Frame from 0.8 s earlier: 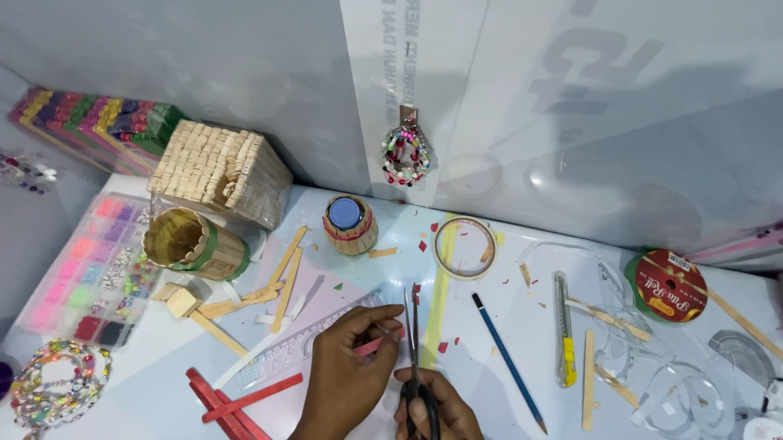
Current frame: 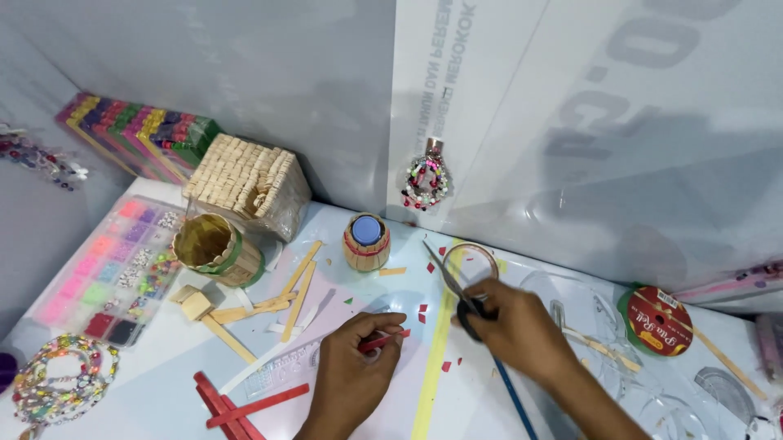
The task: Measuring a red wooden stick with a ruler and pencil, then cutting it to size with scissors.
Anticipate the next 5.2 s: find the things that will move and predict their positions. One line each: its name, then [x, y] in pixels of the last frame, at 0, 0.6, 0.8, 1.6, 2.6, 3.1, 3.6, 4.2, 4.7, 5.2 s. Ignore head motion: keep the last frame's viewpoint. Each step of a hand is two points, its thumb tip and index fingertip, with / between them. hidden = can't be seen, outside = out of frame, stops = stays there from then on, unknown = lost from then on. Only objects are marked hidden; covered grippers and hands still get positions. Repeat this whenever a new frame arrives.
black-handled scissors: [461, 295] [449, 266] [448, 269] [486, 325] [465, 260] [469, 281] [505, 312] [497, 381] [457, 402] [453, 415]
short red wooden stick: [384, 341] [386, 342] [387, 342] [392, 339] [410, 314] [396, 338] [397, 337] [409, 337] [427, 358] [435, 374]
tiny red wood offcut: [411, 224] [411, 224] [411, 224] [411, 224] [416, 230] [416, 254] [428, 309] stops
left hand: [397, 338]/[407, 319] [399, 339]/[409, 321] [400, 339]/[410, 322] [403, 337]/[414, 323] [423, 318]/[421, 278] [394, 325]/[394, 300] [401, 346]/[402, 330] [412, 341]/[415, 331] [433, 361]/[442, 350] [435, 379]/[443, 372]
right hand: [457, 319]/[463, 298] [442, 284]/[450, 281] [447, 288]/[455, 279] [485, 351]/[485, 320] [474, 277]/[472, 272] [472, 305]/[470, 285] [512, 342]/[506, 323] [484, 411]/[488, 374] [454, 421]/[447, 401] outside/[443, 415]

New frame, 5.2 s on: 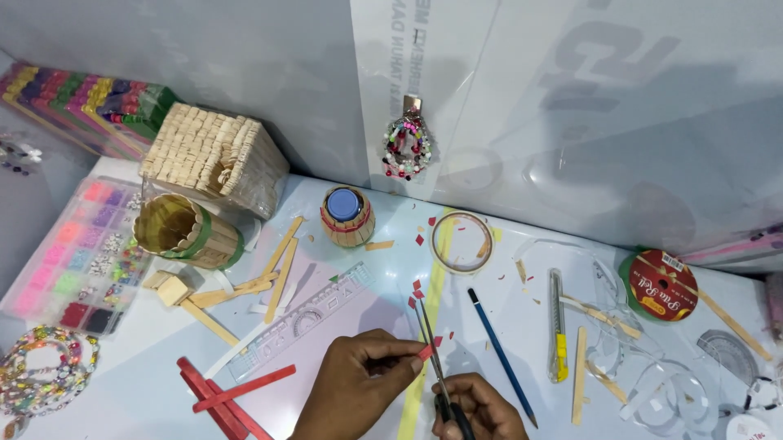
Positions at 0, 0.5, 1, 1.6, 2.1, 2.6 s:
left hand: [422, 359]/[431, 350] [426, 360]/[433, 349] [425, 357]/[434, 344] [428, 357]/[429, 342] [430, 361]/[427, 335] [429, 363]/[429, 334]

